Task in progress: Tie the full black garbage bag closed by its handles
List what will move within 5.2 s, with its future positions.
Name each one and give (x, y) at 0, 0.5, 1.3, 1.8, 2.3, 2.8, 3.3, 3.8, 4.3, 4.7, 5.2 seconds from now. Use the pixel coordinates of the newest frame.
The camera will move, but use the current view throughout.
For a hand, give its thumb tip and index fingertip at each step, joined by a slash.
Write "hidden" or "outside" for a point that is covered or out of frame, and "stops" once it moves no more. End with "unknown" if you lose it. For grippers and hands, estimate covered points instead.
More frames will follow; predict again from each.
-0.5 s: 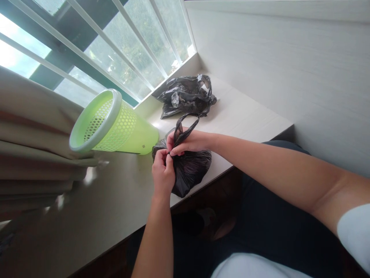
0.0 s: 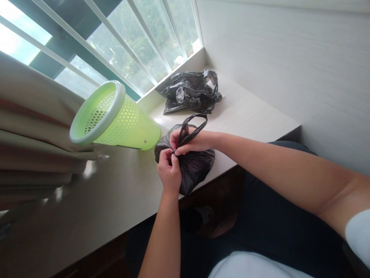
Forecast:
left hand: (173, 154)/(174, 152) (174, 154)/(176, 153) (174, 155)/(175, 154) (174, 155)/(175, 154) (174, 155)/(176, 154) (176, 155)/(177, 154) (176, 154)/(178, 153) (177, 154)/(179, 154) (179, 154)/(177, 156) (181, 152)/(178, 155) (182, 151)/(180, 154)
right hand: (179, 154)/(177, 151) (179, 154)/(177, 151) (179, 154)/(176, 151) (179, 154)/(176, 151) (179, 154)/(176, 152) (180, 154)/(177, 152) (179, 154)/(177, 151) (179, 155)/(179, 152) (173, 160)/(179, 154) (178, 157)/(178, 156) (184, 152)/(181, 152)

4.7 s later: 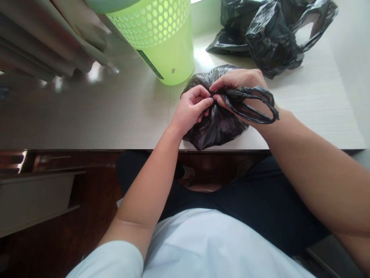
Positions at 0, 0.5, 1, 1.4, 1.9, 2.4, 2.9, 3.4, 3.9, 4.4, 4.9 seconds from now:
left hand: (215, 99)/(208, 101) (216, 98)/(212, 101) (219, 94)/(215, 97) (217, 87)/(218, 97) (214, 89)/(219, 94) (213, 90)/(219, 94) (214, 89)/(224, 88) (222, 90)/(226, 93) (221, 93)/(222, 82) (215, 95)/(212, 83) (209, 97)/(212, 87)
right hand: (213, 101)/(213, 100) (219, 101)/(216, 98) (222, 93)/(222, 90) (225, 90)/(219, 88) (218, 87)/(223, 90) (225, 94)/(220, 90) (222, 89)/(220, 88) (223, 87)/(219, 89) (221, 84)/(215, 86) (221, 86)/(213, 84) (223, 99)/(211, 84)

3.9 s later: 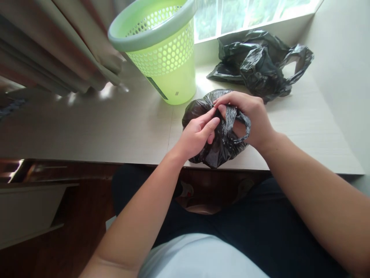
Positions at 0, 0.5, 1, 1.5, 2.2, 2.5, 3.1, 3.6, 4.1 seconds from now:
full black garbage bag: (217, 131) (215, 131) (213, 134) (213, 135) (212, 133) (213, 133) (211, 134) (209, 132) (205, 131)
left hand: (221, 117)/(222, 107) (216, 119)/(213, 107) (210, 120)/(213, 111) (206, 111)/(209, 105) (205, 110)/(206, 114) (204, 110)/(204, 116) (198, 111)/(200, 115) (190, 108)/(194, 111) (179, 106)/(186, 108)
right hand: (221, 110)/(216, 111) (221, 111)/(214, 110) (223, 122)/(212, 110) (222, 119)/(214, 110) (220, 109)/(214, 110) (222, 103)/(221, 112) (221, 106)/(227, 121) (221, 113)/(234, 124) (222, 122)/(232, 128)

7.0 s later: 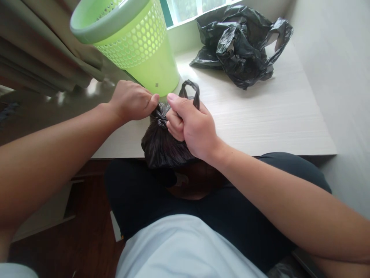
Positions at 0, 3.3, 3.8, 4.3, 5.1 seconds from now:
full black garbage bag: (168, 135) (180, 140) hidden hidden (175, 125)
right hand: (161, 68)/(188, 125) (154, 92)/(197, 112) unknown

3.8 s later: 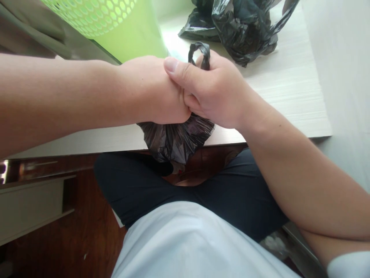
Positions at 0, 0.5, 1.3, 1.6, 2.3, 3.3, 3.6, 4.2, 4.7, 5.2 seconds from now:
full black garbage bag: hidden hidden (166, 111) (165, 115) (161, 111) (172, 106) (172, 111) (173, 112) (171, 115) (172, 119)

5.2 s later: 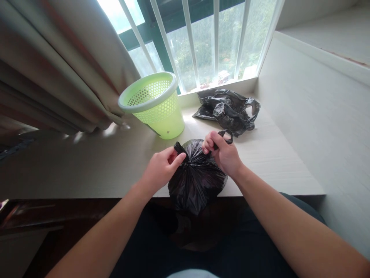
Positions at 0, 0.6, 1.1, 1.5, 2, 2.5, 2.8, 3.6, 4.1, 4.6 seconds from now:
full black garbage bag: (197, 176) (196, 174) (196, 177) (195, 178) (195, 178) (195, 178) (192, 177) (192, 180) (180, 187) (169, 186)
left hand: (186, 154)/(173, 163) (181, 150)/(179, 151) (181, 156)/(180, 156) (177, 156)/(175, 156) (177, 158)/(173, 161) (177, 145)/(178, 153) (188, 148)/(185, 161) (194, 153)/(190, 166) (186, 155)/(185, 166) (170, 155)/(172, 164)
right hand: (211, 130)/(214, 147) (212, 155)/(201, 147) (198, 158)/(190, 157) (204, 156)/(192, 154) (203, 166)/(195, 167) (204, 136)/(205, 155) (190, 146)/(201, 163) (194, 154)/(206, 170) (180, 157)/(196, 170) (161, 158)/(178, 167)

